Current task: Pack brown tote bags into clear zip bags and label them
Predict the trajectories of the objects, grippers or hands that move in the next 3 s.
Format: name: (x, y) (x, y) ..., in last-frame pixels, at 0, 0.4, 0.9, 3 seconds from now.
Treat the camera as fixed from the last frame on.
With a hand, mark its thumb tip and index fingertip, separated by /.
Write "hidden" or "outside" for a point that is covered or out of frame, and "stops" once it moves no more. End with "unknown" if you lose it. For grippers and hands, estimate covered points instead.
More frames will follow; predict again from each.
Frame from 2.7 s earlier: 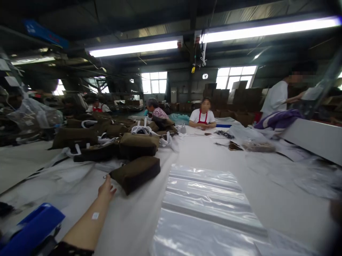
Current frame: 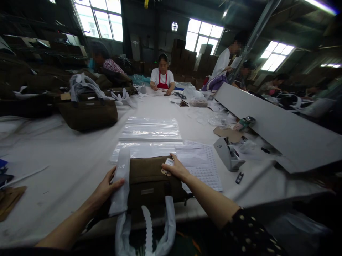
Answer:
brown tote bag with wrapped handles: (150, 182) (146, 190) (147, 167) (148, 160)
left hand: (122, 175)/(118, 166) (121, 200)/(117, 176) (142, 170)/(145, 153) (128, 138)/(124, 139)
right hand: (162, 165)/(170, 153) (164, 180)/(171, 159) (154, 169)/(148, 153) (173, 139)/(172, 141)

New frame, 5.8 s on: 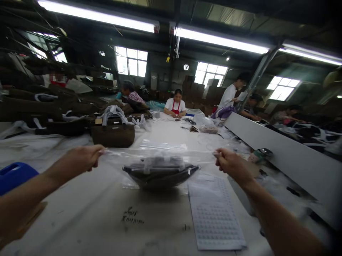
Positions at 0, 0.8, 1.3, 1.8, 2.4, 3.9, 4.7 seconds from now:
brown tote bag with wrapped handles: (160, 175) (155, 197) (159, 165) (155, 185) stops
clear zip bag: (159, 168) (155, 183) (159, 152) (154, 199) (152, 198) (152, 198) (150, 201)
small white label sticker: hidden hidden hidden hidden hidden (157, 177) (135, 161)
left hand: (105, 157)/(104, 158) (86, 153)/(99, 138) (124, 134)/(124, 137) (127, 208)/(125, 216) (198, 180)/(196, 180) (155, 179)/(155, 183) (143, 184)/(143, 174)
right hand: (214, 156)/(214, 159) (227, 174)/(213, 155) (198, 140)/(200, 144) (187, 207)/(187, 209) (224, 205)/(224, 203) (159, 175)/(161, 181) (136, 160)/(137, 163)

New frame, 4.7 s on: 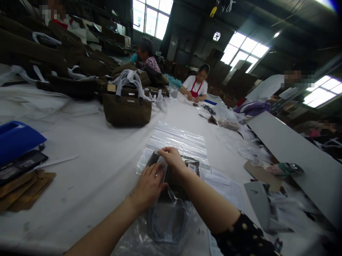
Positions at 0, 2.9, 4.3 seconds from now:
brown tote bag with wrapped handles: (171, 179) (162, 125) (167, 177)
clear zip bag: (168, 199) (170, 130) (162, 199)
right hand: (160, 151)/(160, 155) (289, 146)/(268, 150) outside

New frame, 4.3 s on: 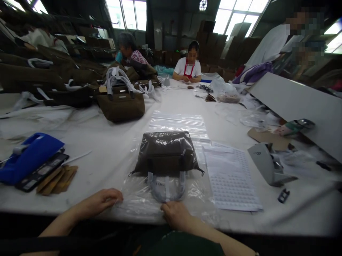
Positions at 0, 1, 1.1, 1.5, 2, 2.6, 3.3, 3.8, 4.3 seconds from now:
brown tote bag with wrapped handles: (167, 154) hidden hidden hidden (176, 150) (175, 150) (181, 146) (175, 149) (179, 148)
clear zip bag: (166, 172) hidden hidden hidden (176, 160) (174, 164) (176, 160) (171, 159) (174, 156)
right hand: (165, 215)/(164, 214) (255, 184)/(249, 181) (270, 177)/(264, 175) (295, 167)/(296, 164) (289, 179)/(299, 185) (165, 150)/(167, 145) (190, 184)/(186, 185) (186, 190)/(186, 182) (182, 169)/(181, 171)

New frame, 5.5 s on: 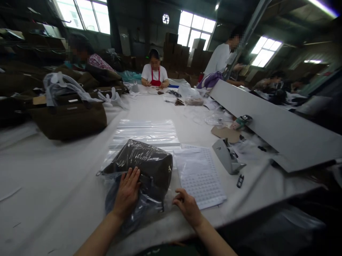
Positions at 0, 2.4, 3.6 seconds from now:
brown tote bag with wrapped handles: (140, 171) (142, 165) (131, 161)
clear zip bag: (138, 182) (141, 173) (130, 175)
left hand: (139, 184)/(140, 172) (143, 181)/(133, 170) (105, 192)/(104, 188)
right hand: (175, 201)/(175, 194) (242, 168)/(251, 174) (150, 167)/(146, 164)

